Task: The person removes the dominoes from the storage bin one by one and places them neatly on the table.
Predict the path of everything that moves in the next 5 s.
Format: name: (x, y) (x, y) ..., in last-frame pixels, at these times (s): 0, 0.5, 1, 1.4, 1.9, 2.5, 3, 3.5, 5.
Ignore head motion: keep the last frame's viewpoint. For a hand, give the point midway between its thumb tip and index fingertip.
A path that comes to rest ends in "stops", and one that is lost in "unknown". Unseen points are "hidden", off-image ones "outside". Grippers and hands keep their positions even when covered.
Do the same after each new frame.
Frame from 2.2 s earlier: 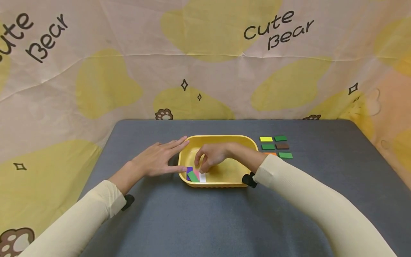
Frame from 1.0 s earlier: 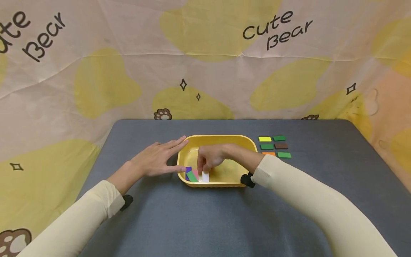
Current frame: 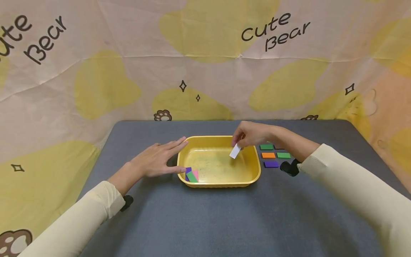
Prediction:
white domino: (236, 151) (262, 144) (278, 150) (284, 160) (287, 162) stops
right hand: (233, 149) (260, 142) (277, 149) (284, 159) (288, 161) (289, 162) (288, 158) (262, 137) (196, 164)

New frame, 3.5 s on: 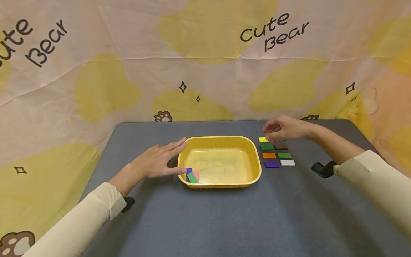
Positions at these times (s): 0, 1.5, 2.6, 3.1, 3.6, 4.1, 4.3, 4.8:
green domino: (193, 178) (193, 178) (196, 178) (197, 178) (201, 175) (228, 162) (237, 158) (258, 151)
right hand: (262, 137) (196, 165) (191, 174) (193, 176) (201, 171) (227, 159) (238, 155) (261, 150)

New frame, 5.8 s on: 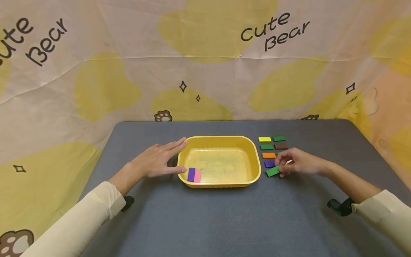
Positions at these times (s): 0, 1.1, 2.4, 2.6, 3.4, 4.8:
right hand: (276, 170) (278, 173) (230, 139) (224, 145) (205, 160) (193, 172)

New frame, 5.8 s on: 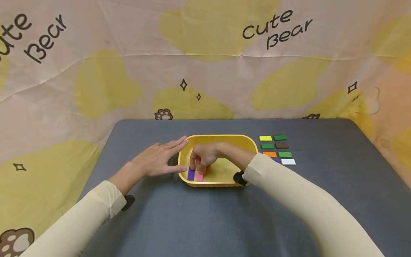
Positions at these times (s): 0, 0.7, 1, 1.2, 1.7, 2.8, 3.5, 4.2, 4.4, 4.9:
pink domino: (200, 176) (211, 170) (226, 161) (237, 156) (265, 152) (294, 168) stops
right hand: (195, 172) (210, 166) (225, 158) (237, 153) (265, 150) (296, 167) (296, 170) (297, 165) (292, 154) (249, 136)

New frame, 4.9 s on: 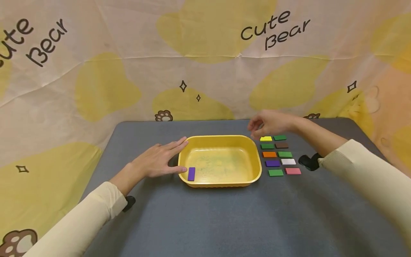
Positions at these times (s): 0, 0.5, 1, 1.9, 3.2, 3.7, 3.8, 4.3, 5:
purple domino: (191, 173) (191, 173) (191, 173) (191, 174) (196, 175) (201, 175) (204, 174) (226, 164) (263, 166)
right hand: (248, 136) (213, 145) (200, 155) (188, 167) (194, 175) (200, 172) (204, 170) (225, 159) (263, 164)

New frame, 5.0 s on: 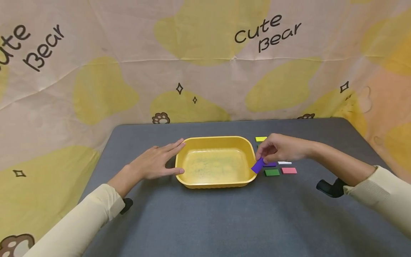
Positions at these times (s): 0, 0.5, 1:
purple domino: (258, 166) (271, 176) hidden
right hand: (258, 164) (273, 174) unknown

